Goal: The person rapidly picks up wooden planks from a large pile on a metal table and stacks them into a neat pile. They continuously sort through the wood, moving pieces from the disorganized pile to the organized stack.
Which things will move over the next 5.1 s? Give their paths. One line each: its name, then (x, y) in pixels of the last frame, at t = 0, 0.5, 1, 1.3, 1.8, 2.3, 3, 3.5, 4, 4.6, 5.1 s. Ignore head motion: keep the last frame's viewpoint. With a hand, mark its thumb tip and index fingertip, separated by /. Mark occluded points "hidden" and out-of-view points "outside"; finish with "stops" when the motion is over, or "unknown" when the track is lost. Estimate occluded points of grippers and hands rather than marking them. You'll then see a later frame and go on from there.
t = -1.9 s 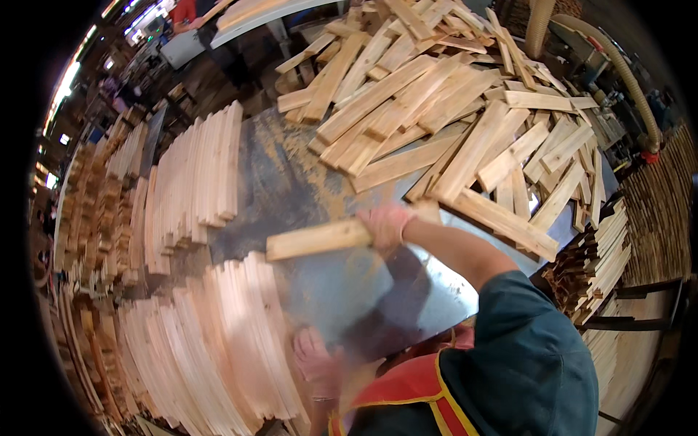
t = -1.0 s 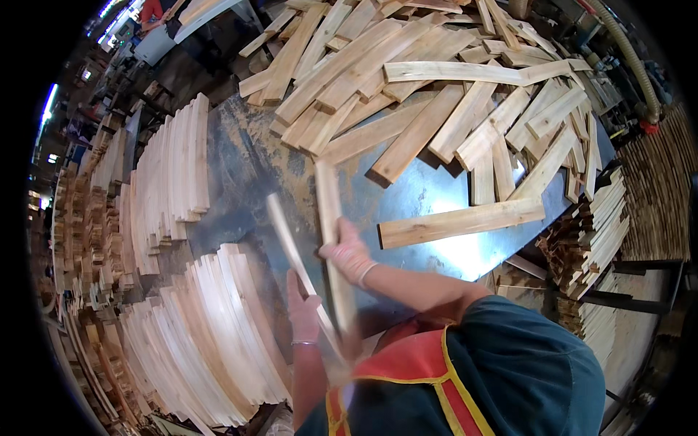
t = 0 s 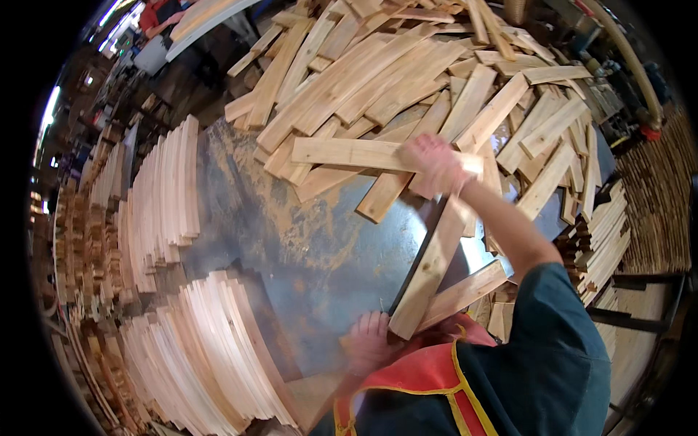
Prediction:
pale wooden plank: (449, 303) (340, 323) (282, 330) (247, 345) hidden hidden hidden hidden hidden hidden hidden
pale wooden plank: (433, 262) (306, 285) (282, 350) (259, 339) hidden hidden hidden hidden hidden hidden hidden
pale wooden plank: (387, 156) (357, 189) (315, 241) (311, 274) (305, 274) (327, 269) hidden hidden hidden hidden hidden
pale wooden plank: (462, 202) (462, 202) (462, 202) (462, 202) (464, 200) (349, 279) hidden hidden hidden hidden hidden
pale wooden plank: (467, 106) (467, 106) (467, 106) (467, 106) (467, 106) (467, 106) (467, 106) (438, 133) (397, 203) (273, 341) hidden
pale wooden plank: (493, 112) (493, 112) (493, 112) (493, 112) (493, 112) (493, 112) (493, 112) (464, 168) (429, 255) (402, 237) (377, 279)
pale wooden plank: hidden hidden hidden (538, 108) (538, 108) (538, 108) (538, 108) (501, 90) (462, 227) (289, 348) hidden
brownish wooden plank: hidden hidden hidden hidden hidden hidden (566, 67) (566, 67) (566, 67) (566, 67) (466, 142)
left hand: (402, 334)/(389, 319) (348, 384)/(348, 371) (312, 347)/(295, 344) (286, 349)/(258, 343) (326, 304)/(303, 294) (359, 324)/(356, 308) (344, 283)/(312, 260) (423, 209)/(400, 199) (386, 315)/(377, 300) (323, 368)/(289, 361) (381, 319)/(347, 291)
right hand: (408, 194)/(399, 163) (399, 226)/(392, 188) (335, 300)/(331, 280) (368, 280)/(366, 265) (464, 142)/(471, 140) (378, 327)/(368, 311) (486, 120)/(496, 127) (467, 144)/(468, 139) (429, 223)/(431, 205) (316, 350)/(297, 329) (449, 178)/(441, 151)

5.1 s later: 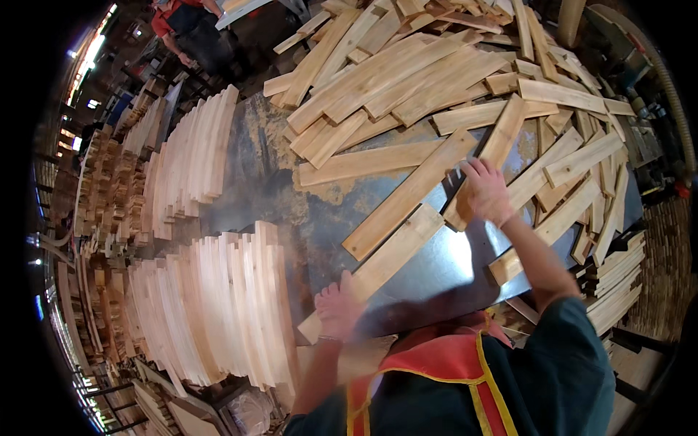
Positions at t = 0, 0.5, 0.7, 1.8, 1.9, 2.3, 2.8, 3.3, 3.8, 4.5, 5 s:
pale wooden plank: (373, 270) (327, 308) (329, 302) hidden hidden hidden hidden hidden hidden hidden hidden
tan wooden plank: (409, 196) (410, 200) (413, 245) (303, 306) (301, 309) hidden hidden hidden hidden hidden hidden
pale wooden plank: (371, 162) (357, 166) (360, 212) (294, 246) (293, 249) hidden hidden hidden hidden hidden hidden
brownish wooden plank: (487, 158) (484, 162) (484, 162) (484, 162) (500, 246) (433, 183) (311, 215) (180, 311) (170, 325) stops
pale wooden plank: hidden (469, 115) (469, 115) (469, 115) (469, 115) (469, 115) (447, 133) (300, 311) hidden hidden hidden
bundle of wooden planks: hidden hidden hidden hidden hidden hidden hidden (274, 313) (284, 311) (304, 292) (186, 228)
left hand: (368, 310)/(344, 274) (354, 362)/(356, 347) (354, 338)/(342, 327) (316, 312)/(295, 294) (319, 309)/(294, 292) (440, 275)/(424, 250) (344, 300)/(340, 290) (191, 348)/(183, 343) (275, 374)/(284, 370) (289, 304)/(286, 300) (205, 328)/(179, 289)
right hand: (468, 190)/(466, 162) (425, 192)/(403, 152) (441, 248)/(413, 209) (432, 232)/(441, 201) (480, 233)/(497, 201) (440, 204)/(458, 171) (451, 162)/(448, 141) (309, 321)/(317, 296) (308, 309)/(324, 284) (325, 277)/(334, 257) (261, 292)/(255, 236)

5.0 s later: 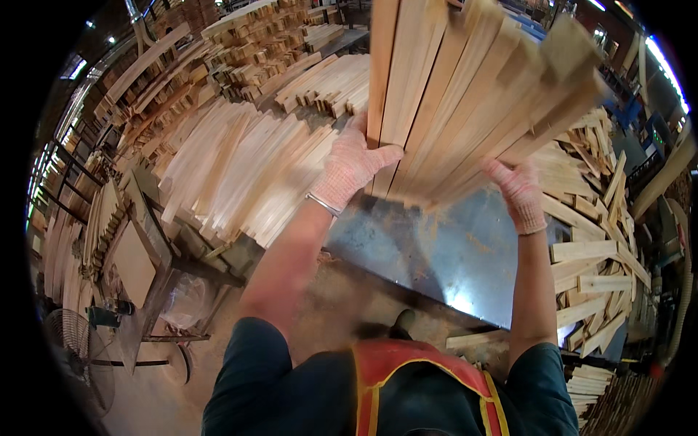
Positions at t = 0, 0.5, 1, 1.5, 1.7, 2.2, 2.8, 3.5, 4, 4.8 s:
bundle of wooden planks: (458, 104) (378, 237) (357, 237) (383, 241) (386, 238) (386, 141) (373, 92) (369, 83) stops
pale wooden plank: hidden hidden hidden hidden hidden hidden hidden (478, 225) (482, 226) (339, 187)
tan wooden plank: hidden hidden hidden hidden hidden hidden hidden (496, 283) (500, 280) (402, 238)
left hand: (402, 153)/(380, 122) (325, 232)/(332, 216) (257, 246)/(262, 252) (313, 270)/(314, 265) (343, 262)/(334, 245) (338, 146)/(336, 126) (314, 89)/(310, 83) (461, 204)/(479, 181) (467, 221)/(479, 198) (305, 219)/(309, 197)
right hand: (479, 166)/(488, 144) (409, 268)/(415, 250) (393, 258)/(400, 247) (436, 233)/(440, 234) (429, 237)/(437, 244) (428, 149)/(428, 151) (389, 103)/(393, 100) (537, 285)/(544, 295) (499, 271)/(519, 282) (395, 256)/(397, 251)

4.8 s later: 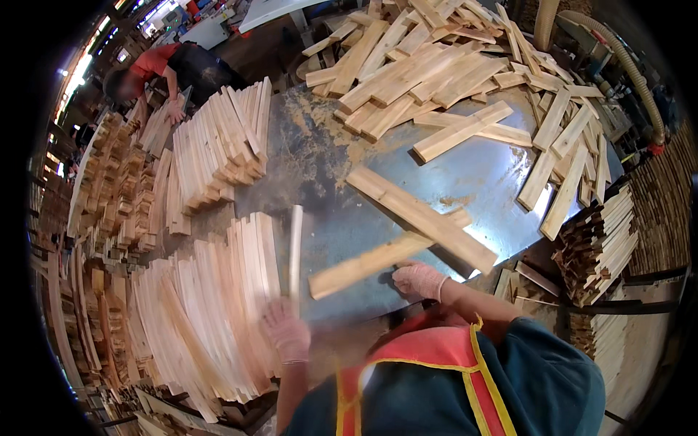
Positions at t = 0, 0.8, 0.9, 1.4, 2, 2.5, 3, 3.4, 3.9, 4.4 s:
tan wooden plank: (387, 254) (374, 255) (374, 254) (351, 239) (299, 237) hidden hidden hidden hidden hidden
tan wooden plank: (421, 218) (421, 218) (421, 218) (387, 245) (320, 275) hidden hidden hidden hidden hidden
pale wooden plank: (464, 131) (452, 135) (444, 143) (401, 235) (338, 271) hidden hidden hidden hidden hidden
pale wooden plank: (552, 118) (552, 118) (552, 118) (552, 118) (552, 118) (552, 118) (448, 180) (433, 172) (326, 257) hidden
pale wooden plank: (538, 178) (538, 178) (538, 178) (538, 178) (538, 178) (538, 178) (538, 178) (520, 190) (334, 259) hidden
pale wooden plank: hidden (460, 93) (460, 93) (460, 93) (460, 93) (460, 93) (460, 93) (460, 93) (460, 93) (440, 109)
left hand: (298, 317)/(282, 298) (394, 273)/(367, 256) (393, 271)/(366, 254) (379, 265)/(373, 255) (337, 293)/(318, 271) (304, 316)/(272, 298) (317, 289)/(287, 271) (403, 237)/(378, 214) (354, 330)/(347, 333) (363, 309)/(335, 289)
right hand: (399, 278)/(395, 271) (447, 148)/(438, 134) (438, 157)/(435, 144) (389, 231)/(386, 223) (340, 250)/(331, 256) (373, 223)/(369, 216) (477, 202)/(480, 189) (510, 187)/(524, 180) (333, 279)/(341, 269) (408, 136)/(413, 140)

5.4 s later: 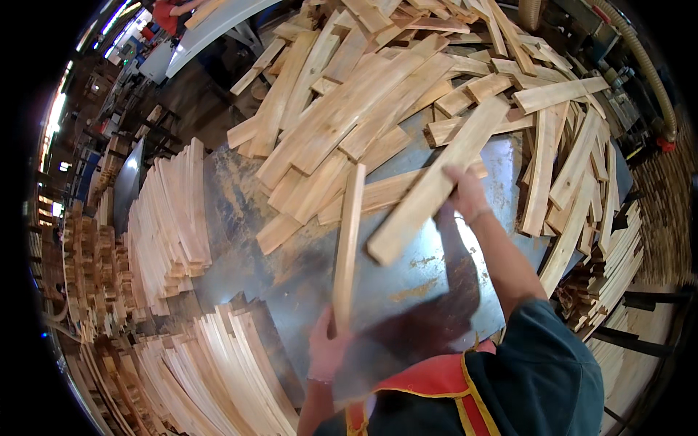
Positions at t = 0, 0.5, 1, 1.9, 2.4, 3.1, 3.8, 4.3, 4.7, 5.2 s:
pale wooden plank: (348, 249) (289, 345) hidden hidden hidden hidden hidden hidden hidden hidden
pale wooden plank: (438, 180) (296, 344) hidden hidden hidden hidden hidden hidden hidden hidden
pale wooden plank: hidden (398, 106) (398, 106) (398, 106) (372, 273) (281, 363) hidden hidden hidden hidden
pale wooden plank: hidden (295, 219) (295, 219) (295, 219) (295, 219) (285, 231) (295, 326) (274, 361) hidden hidden
pale wooden plank: (560, 94) (560, 94) (560, 94) (560, 94) (560, 94) (560, 94) (445, 252) (272, 404) hidden hidden
knotty wooden plank: hidden hidden hidden hidden (435, 191) (435, 191) (435, 191) (435, 191) (435, 191) (419, 177)
pale wooden plank: hidden hidden hidden hidden hidden hidden (523, 179) (523, 179) (525, 182) (489, 188)
left hand: (348, 330)/(330, 306) (332, 400)/(309, 382) (290, 382)/(267, 377) (287, 386)/(263, 381) (310, 376)/(279, 363) (300, 378)/(278, 369) (335, 350)/(298, 345) (322, 399)/(294, 388) (351, 384)/(322, 367) (417, 340)/(398, 317)
right hand: (449, 163)/(448, 160) (304, 369)/(316, 346) (351, 158)/(352, 161) (446, 107)/(452, 102) (366, 303)/(366, 288) (341, 213)/(327, 192) (439, 281)/(444, 243) (298, 383)/(302, 366) (481, 187)/(490, 174) (453, 199)/(450, 162)

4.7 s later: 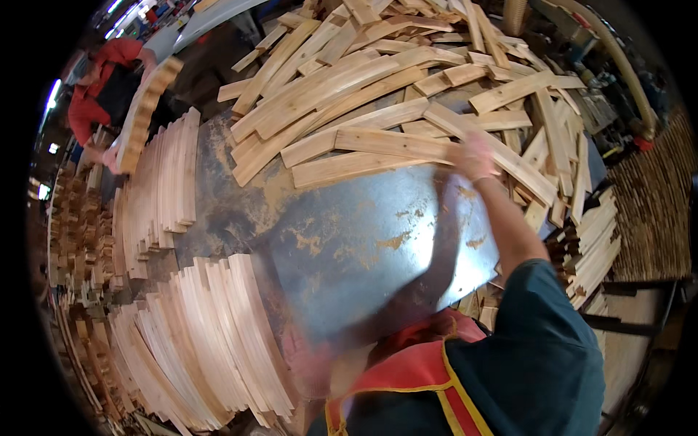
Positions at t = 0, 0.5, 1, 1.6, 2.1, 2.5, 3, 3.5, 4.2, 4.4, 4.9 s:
knotty wooden plank: (401, 143) (391, 136) (300, 299) hidden hidden hidden hidden hidden hidden hidden hidden
pale wooden plank: (491, 153) (457, 155) (310, 293) hidden hidden hidden hidden hidden hidden hidden hidden
yellowish wooden plank: (510, 92) (510, 92) (510, 92) (428, 131) (382, 222) (356, 280) (270, 365) hidden hidden hidden hidden
pale wooden plank: (360, 166) (360, 166) (360, 166) (360, 166) (360, 166) (352, 189) (302, 322) hidden hidden hidden hidden
pair of wooden planks: hidden hidden hidden hidden (502, 142) (502, 142) (502, 142) (500, 141) (460, 187) (425, 205) (332, 303)
left hand: (323, 346)/(294, 325) (390, 293)/(371, 268) (355, 343)/(333, 330) (314, 364)/(287, 356) (377, 294)/(352, 260) (365, 300)/(345, 271) (311, 346)/(293, 342) (353, 346)/(322, 329) (432, 293)/(411, 267) (413, 293)/(410, 278) (370, 375)/(340, 361)
right hand: (450, 157)/(459, 148) (424, 167)/(422, 134) (319, 326)/(321, 302) (376, 166)/(374, 141) (384, 228)/(362, 204) (374, 203)/(360, 175) (308, 330)/(310, 317) (460, 151)/(465, 123) (473, 209)/(475, 178) (424, 203)/(423, 185) (331, 321)/(340, 288)

